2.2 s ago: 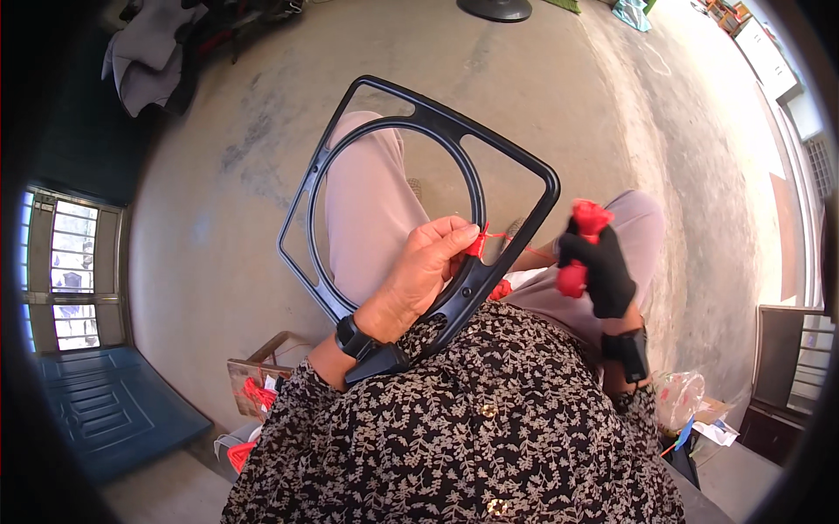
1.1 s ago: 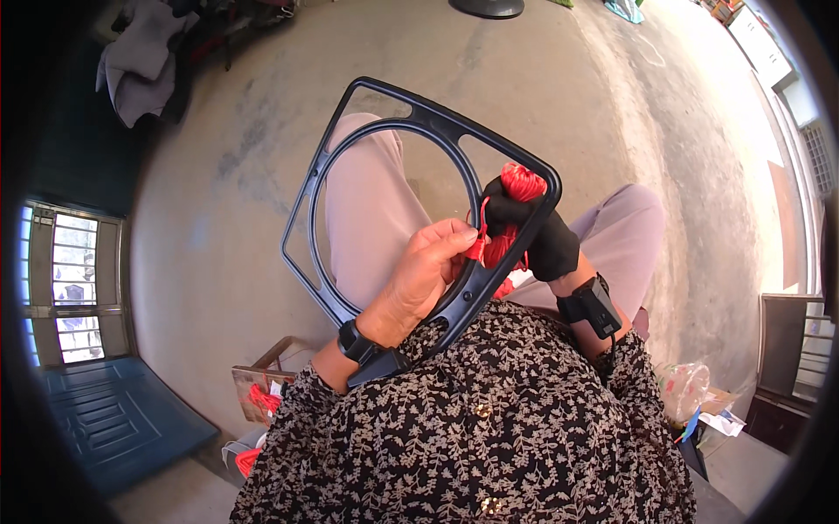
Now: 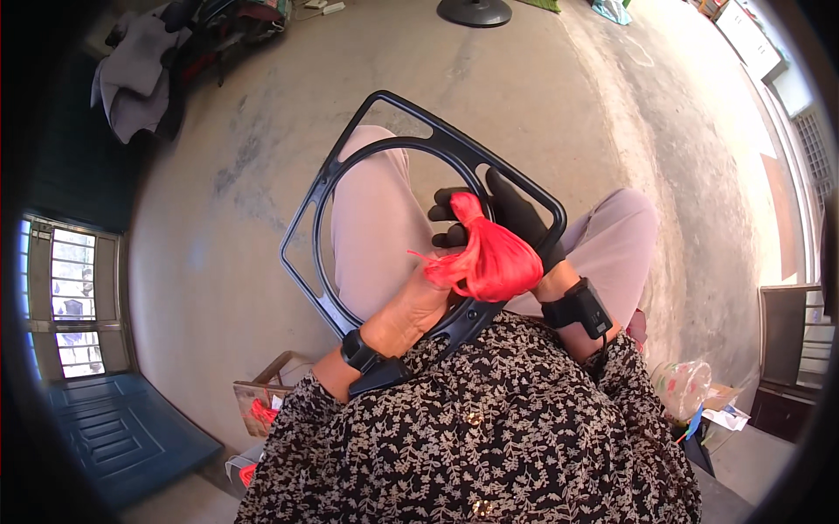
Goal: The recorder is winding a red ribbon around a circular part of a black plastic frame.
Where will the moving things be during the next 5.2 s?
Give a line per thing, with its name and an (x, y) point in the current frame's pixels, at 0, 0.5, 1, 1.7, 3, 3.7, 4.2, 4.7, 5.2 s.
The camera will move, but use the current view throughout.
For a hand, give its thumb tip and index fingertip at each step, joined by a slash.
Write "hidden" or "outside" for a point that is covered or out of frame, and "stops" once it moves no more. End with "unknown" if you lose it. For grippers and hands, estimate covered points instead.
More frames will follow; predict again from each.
red ribbon bundle: (489, 254) (549, 212) (661, 284) (436, 218) (532, 264) (550, 268) (522, 214) (506, 256) (577, 256)
left hand: (470, 251)/(484, 242) (471, 247)/(477, 257) (465, 240)/(471, 242) (484, 253)/(495, 260) (472, 243)/(475, 250) (468, 239)/(473, 250) (479, 245)/(490, 257) (479, 251)/(493, 251) (469, 236)/(480, 246)
right hand: (491, 177)/(444, 198) (587, 185)/(562, 172) (689, 236)/(664, 237) (487, 175)/(459, 178) (513, 266)/(507, 256) (529, 251)/(526, 246) (540, 195)/(537, 181) (522, 200)/(462, 186) (562, 226)/(550, 212)

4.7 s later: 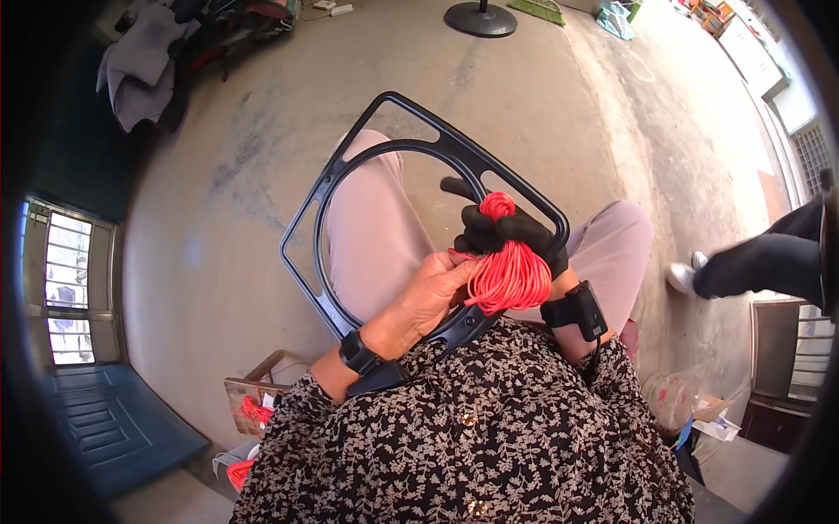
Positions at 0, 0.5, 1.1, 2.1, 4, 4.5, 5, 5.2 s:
black plastic frame with ring: (410, 236) (398, 236) (403, 236) (410, 236) (388, 236) (373, 249) stops
red ribbon bundle: (506, 263) (574, 267) (531, 268) (514, 216) (550, 255) (501, 258) (494, 266) (489, 265)
left hand: (478, 257)/(492, 258) (470, 242)/(480, 252) (465, 242)/(477, 250) (478, 249)/(485, 262) (453, 237)/(456, 243) (439, 242)/(442, 251) (442, 246)/(447, 251) (441, 249)/(446, 252)
right hand: (524, 209)/(466, 193) (561, 237)/(549, 222) (516, 246)/(511, 235) (506, 203)/(516, 190) (559, 227)/(544, 220) (480, 253)/(472, 251) (473, 256)/(460, 247) (464, 256)/(459, 253)

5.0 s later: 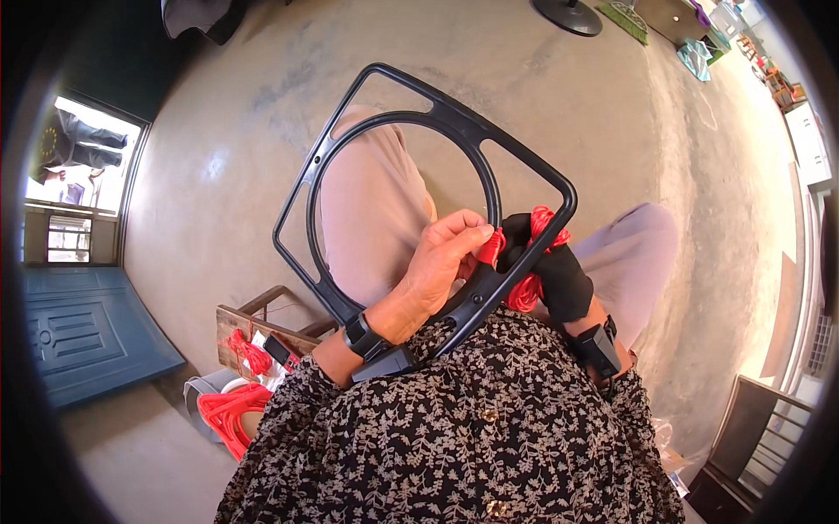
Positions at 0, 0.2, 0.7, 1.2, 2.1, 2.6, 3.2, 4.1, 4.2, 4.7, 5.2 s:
black plastic frame with ring: (410, 215) (408, 215) (407, 215) (394, 216) (376, 222) (378, 219) (380, 220) (397, 211) (415, 201) (411, 209) (402, 209)
red ribbon bundle: (534, 265) (530, 263) (531, 262) (566, 212) (532, 212) (532, 213) (531, 220) (424, 179) (500, 203) (522, 228) (697, 267)
left hand: (485, 228)/(489, 235) (484, 231)/(487, 236) (486, 230)/(488, 239) (485, 213)/(493, 227) (472, 216)/(479, 236) (472, 212)/(480, 230) (472, 214)/(482, 230) (494, 227)/(501, 241) (500, 224)/(509, 232) (495, 233)/(507, 235) (483, 221)/(492, 231)
right hand: (517, 249)/(503, 235) (508, 246)/(502, 241) (518, 246)/(508, 239) (541, 191)/(526, 185) (518, 185)/(500, 181) (519, 188)/(500, 182) (525, 180)/(507, 177) (525, 146)/(493, 146) (523, 149)/(479, 148) (532, 186)/(483, 169) (721, 232)/(710, 225)

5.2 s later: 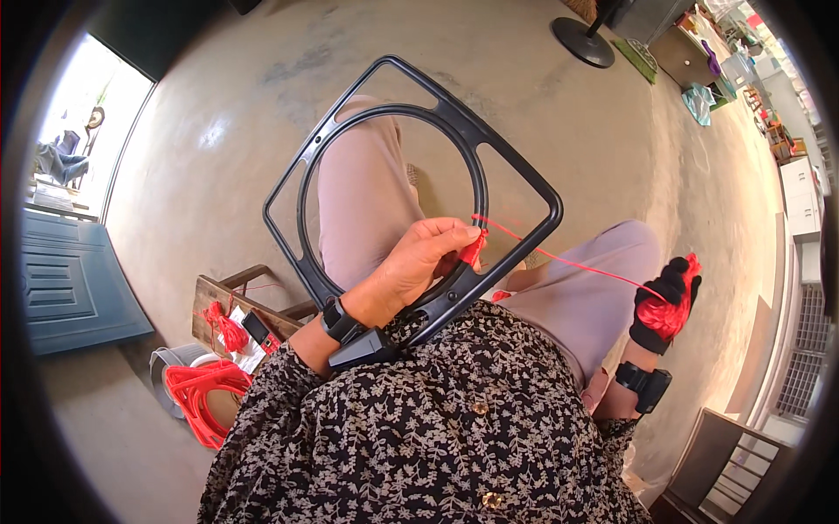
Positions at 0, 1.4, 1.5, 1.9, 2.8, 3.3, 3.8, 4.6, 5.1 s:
black plastic frame with ring: (399, 207) (399, 204) (402, 203) (400, 202) (413, 204) (407, 202) (393, 208) (422, 206) (440, 200)
red ribbon bundle: (669, 301) (606, 277) (563, 261) (519, 249) (449, 199) (516, 225) (652, 312) (459, 207) (519, 265)
left hand: (473, 230)/(480, 241) (470, 217)/(477, 231) (472, 220)/(477, 234) (472, 226)/(477, 238) (491, 246)/(499, 255) (478, 232)/(487, 246) (466, 222)/(475, 231) (496, 254)/(507, 264) (497, 255)/(505, 254)
right hand: (696, 273)/(686, 264) (609, 249)/(605, 244) (559, 234)/(553, 223) (523, 219)/(508, 215) (496, 194)/(478, 181) (527, 218)/(516, 195) (690, 280)/(670, 262) (510, 200)/(515, 173) (553, 207)/(509, 184)

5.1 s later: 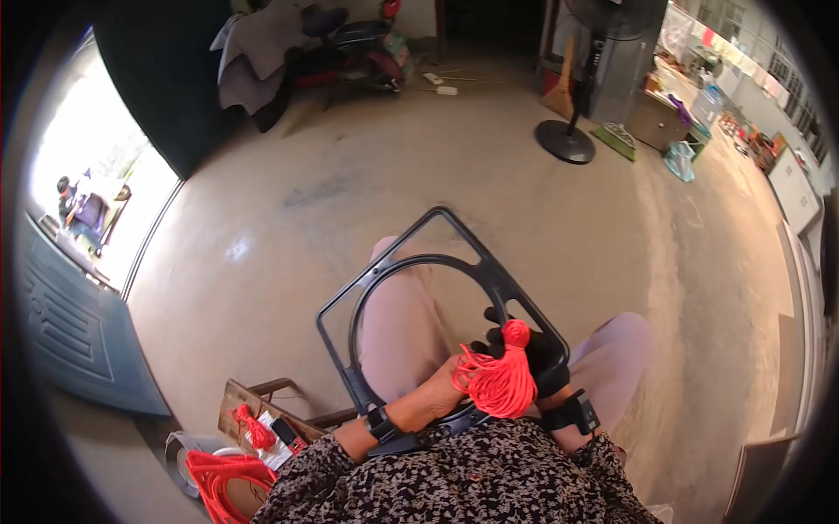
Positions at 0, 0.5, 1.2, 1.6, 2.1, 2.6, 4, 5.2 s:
black plastic frame with ring: (435, 333) (425, 342) (433, 337) (457, 338) (479, 357) (507, 395) (511, 379) (526, 383)
red ribbon bundle: (503, 375) (519, 344) (620, 399) (520, 320) (548, 407) (556, 458) (580, 483) (587, 413)
left hand: (486, 369)/(493, 368) (474, 356)/(480, 367) (488, 347)/(491, 356) (515, 371)/(520, 378) (534, 399)/(540, 398) (538, 453)/(537, 458) (546, 412)/(547, 424) (553, 419)/(551, 431)
right hand: (524, 324)/(488, 312) (561, 320)/(532, 315) (640, 360)/(619, 354) (547, 322)/(555, 302) (575, 391)/(557, 384) (583, 440)/(564, 436) (601, 469)/(581, 462) (613, 409)/(619, 395)

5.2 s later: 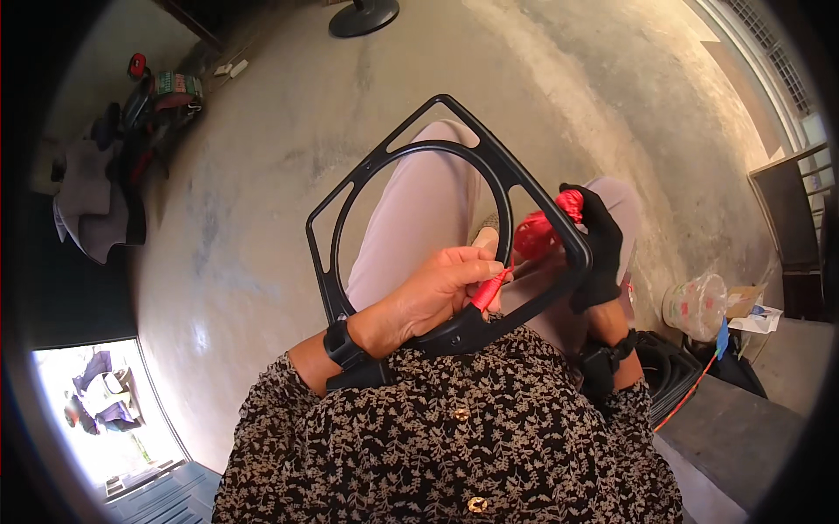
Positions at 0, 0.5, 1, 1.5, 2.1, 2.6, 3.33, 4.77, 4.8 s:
red ribbon bundle: (545, 227) (504, 271) (522, 265) (616, 312) (616, 306) stops
left hand: (496, 260)/(507, 274) (497, 260)/(508, 251) (504, 260)/(510, 270) (512, 256)/(516, 268) (510, 256)/(515, 263) (510, 255)/(517, 260) (507, 253)/(505, 261) (509, 249)/(510, 254) (510, 250)/(511, 255)
right hand: (570, 204)/(570, 185) (528, 226)/(483, 206) (552, 239)/(531, 242) (641, 269)/(624, 276) (643, 270)/(626, 273) (639, 269)/(623, 272) (635, 258)/(623, 266) stops

